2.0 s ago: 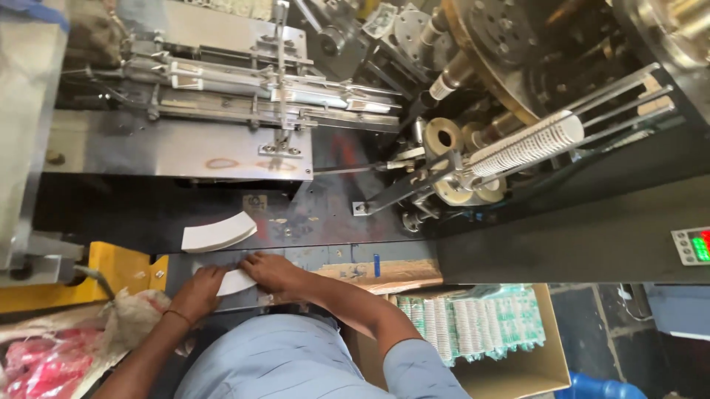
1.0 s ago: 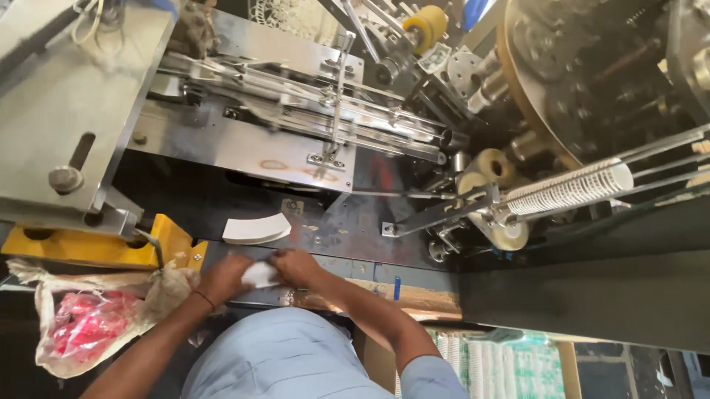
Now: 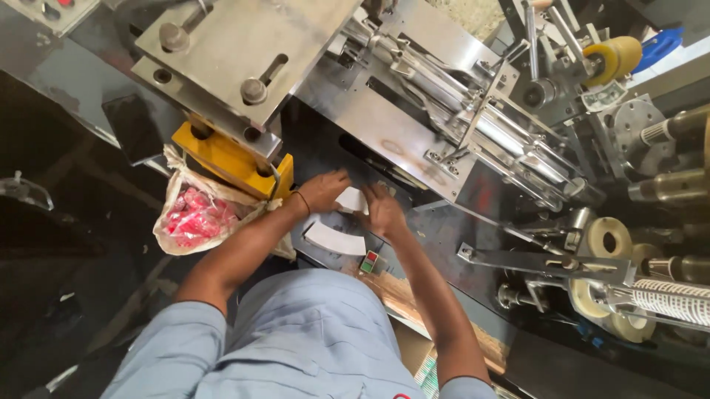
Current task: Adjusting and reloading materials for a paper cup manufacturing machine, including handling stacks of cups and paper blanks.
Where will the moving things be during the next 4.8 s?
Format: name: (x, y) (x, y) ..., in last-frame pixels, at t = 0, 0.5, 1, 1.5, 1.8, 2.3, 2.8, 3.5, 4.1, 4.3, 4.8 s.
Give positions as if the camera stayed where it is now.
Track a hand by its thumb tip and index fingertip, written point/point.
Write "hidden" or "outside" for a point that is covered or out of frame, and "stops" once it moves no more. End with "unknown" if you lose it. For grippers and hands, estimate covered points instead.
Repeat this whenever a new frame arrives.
left hand: (338, 203)/(346, 186) (316, 247)/(331, 226) (351, 213)/(357, 198) (346, 202)/(357, 186) (335, 223)/(342, 211) (331, 237)/(348, 201) (337, 202)/(346, 184) (318, 242)/(329, 223) (336, 203)/(351, 181) (328, 198)/(340, 188) (341, 204)/(348, 184)
right hand: (357, 212)/(362, 187) (339, 250)/(343, 226) (362, 208)/(366, 198) (364, 209)/(368, 188) (358, 232)/(357, 217) (344, 234)/(350, 206) (353, 210)/(359, 184) (338, 249)/(344, 220) (357, 208)/(361, 187) (363, 207)/(359, 189) (359, 206)/(360, 182)

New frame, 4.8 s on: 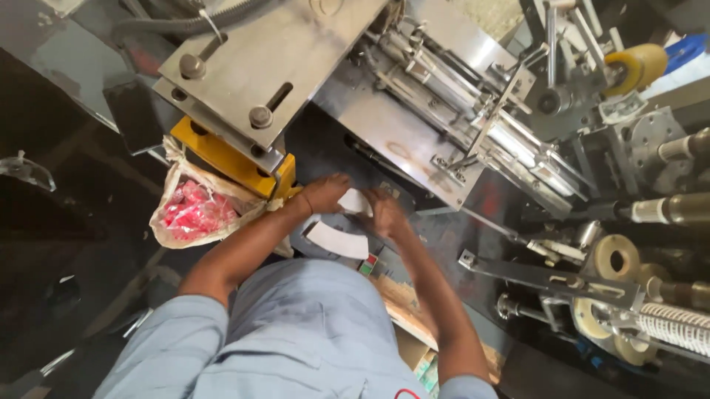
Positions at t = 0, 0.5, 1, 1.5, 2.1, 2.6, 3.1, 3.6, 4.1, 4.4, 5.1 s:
thick stack of curved white paper blanks: (337, 242) (343, 239) (339, 243) (339, 243) (339, 242) (336, 250) (336, 250) (324, 237) (328, 236) (328, 236) (330, 224)
small stack of curved white paper blanks: (354, 202) (349, 197) (349, 197) (356, 204) (351, 199) (347, 212) (346, 205) (344, 194) (344, 194) (341, 192) (355, 187)
left hand: (342, 210)/(350, 189) (336, 236)/(338, 225) (335, 229)/(343, 207) (346, 210)/(359, 193) (326, 242)/(339, 227) (336, 223)/(346, 199) (333, 211)/(337, 205) (305, 242)/(318, 224) (328, 234)/(343, 197) (328, 203)/(339, 177) (322, 230)/(333, 210)
right hand: (361, 211)/(362, 188) (362, 236)/(360, 226) (350, 230)/(356, 210) (360, 218)/(366, 195) (343, 256)/(350, 228) (353, 225)/(357, 217) (352, 222)/(353, 215) (334, 251)/(338, 231) (337, 225)/(340, 209) (347, 206)/(351, 193) (342, 236)/(346, 219)

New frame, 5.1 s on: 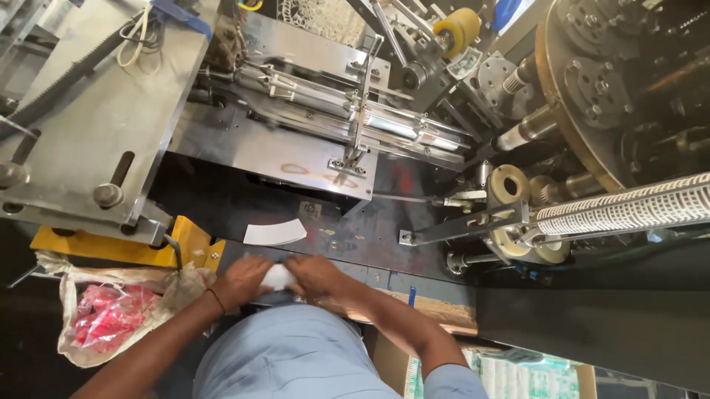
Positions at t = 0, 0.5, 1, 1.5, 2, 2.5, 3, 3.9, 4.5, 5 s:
thick stack of curved white paper blanks: (276, 278) (284, 283) (283, 290) (283, 290) (283, 290) (284, 287) (288, 286) (287, 294) (288, 289) (294, 300)
small stack of curved white paper blanks: (275, 233) (275, 233) (274, 247) (277, 250) (277, 248) (270, 247) (270, 247) (277, 245) (264, 249) (264, 249)
left hand: (271, 288)/(272, 265) (269, 293)/(276, 274) (267, 260)/(270, 238) (271, 262)/(272, 240) (277, 261)/(275, 239) (273, 305)/(271, 282) (286, 300)/(282, 258) (277, 258)/(275, 236) (277, 281)/(270, 279) (278, 317)/(283, 273)
right hand: (291, 284)/(287, 267) (297, 292)/(290, 270) (295, 257)/(286, 241) (294, 258)/(291, 245) (289, 258)/(285, 233) (290, 299)/(290, 277) (285, 301)/(279, 265) (291, 255)/(288, 237) (300, 282)/(293, 270) (296, 317)/(289, 278)

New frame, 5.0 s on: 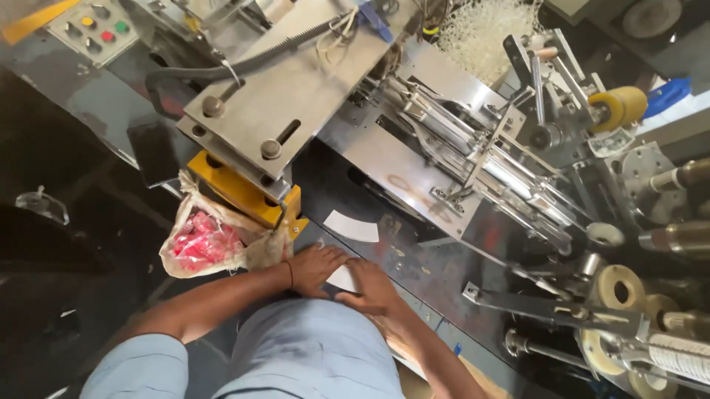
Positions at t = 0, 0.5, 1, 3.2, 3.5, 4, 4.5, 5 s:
thick stack of curved white paper blanks: (342, 278) (331, 264) (331, 264) (319, 235) (327, 232) (321, 226) (325, 242) (350, 227)
small stack of curved white paper blanks: (352, 228) (352, 224) (363, 217) hidden hidden hidden hidden hidden
long stack of nested printed paper cups: (681, 356) (681, 356) (681, 356) outside (509, 361) (480, 309) (476, 326) (476, 326)
left hand: (325, 286)/(347, 249) (337, 232)/(347, 214) (345, 230)/(358, 208) (315, 228)/(306, 227) (319, 227)/(313, 226) (314, 220)/(306, 223) (315, 232)/(310, 228) (343, 195)/(338, 186)
right hand: (343, 295)/(352, 256) (366, 236)/(363, 219) (359, 233)/(368, 209) outside (430, 319)/(445, 319) (453, 301)/(484, 329) (343, 265)/(349, 249) (365, 248)/(381, 207)

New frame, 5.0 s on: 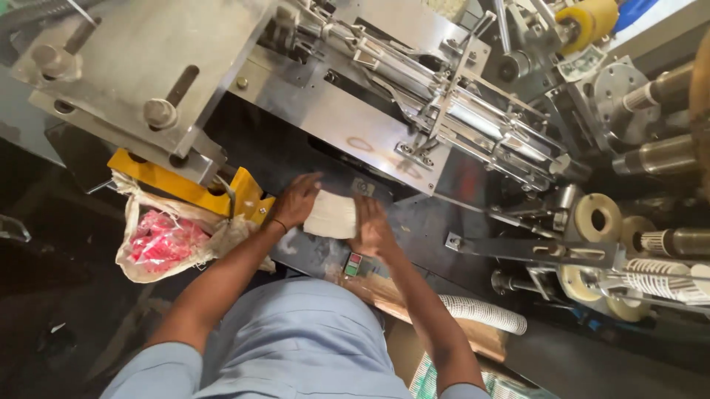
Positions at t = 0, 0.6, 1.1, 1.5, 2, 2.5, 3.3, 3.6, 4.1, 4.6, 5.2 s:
thick stack of curved white paper blanks: (332, 215) (348, 227) (347, 219) (345, 217) (344, 216) (337, 221) (343, 232) (330, 270) (317, 249) (339, 235) (350, 242)
left hand: (317, 185)/(312, 175) (328, 210)/(323, 187) (328, 210)/(327, 188) (319, 207)/(319, 186) (321, 212)/(321, 191) (338, 248)/(321, 193) (327, 247)/(319, 211) (318, 257)/(314, 240) (287, 240)/(262, 201) (318, 169)/(329, 164) (338, 256)/(337, 221)
right hand: (347, 237)/(357, 193) (379, 214)/(381, 199) (369, 216)/(376, 201) (368, 213)/(380, 198) (366, 213)/(378, 198) (344, 228)/(360, 199) (367, 249)/(356, 199) (349, 276)/(346, 237) (319, 277)/(333, 245) (350, 257)/(346, 241) (361, 261)/(361, 215)

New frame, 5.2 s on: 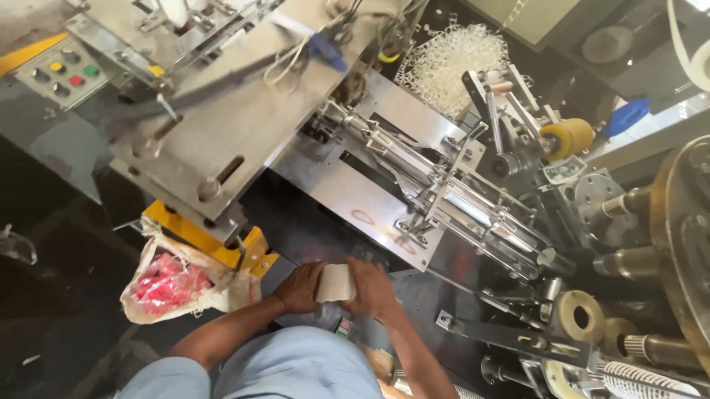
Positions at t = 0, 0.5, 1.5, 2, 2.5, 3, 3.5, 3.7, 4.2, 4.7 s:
thick stack of curved white paper blanks: (334, 284) (351, 288) (203, 326) (32, 316) outside outside outside outside outside outside
left hand: (320, 297)/(323, 262) (338, 302)/(350, 256) (220, 316)/(221, 302) (79, 300)/(109, 267) outside outside outside outside outside outside
right hand: (344, 302)/(349, 257) (348, 307)/(364, 276) (255, 345)/(251, 336) (114, 341)/(121, 314) outside outside outside outside outside (146, 241)/(164, 238)

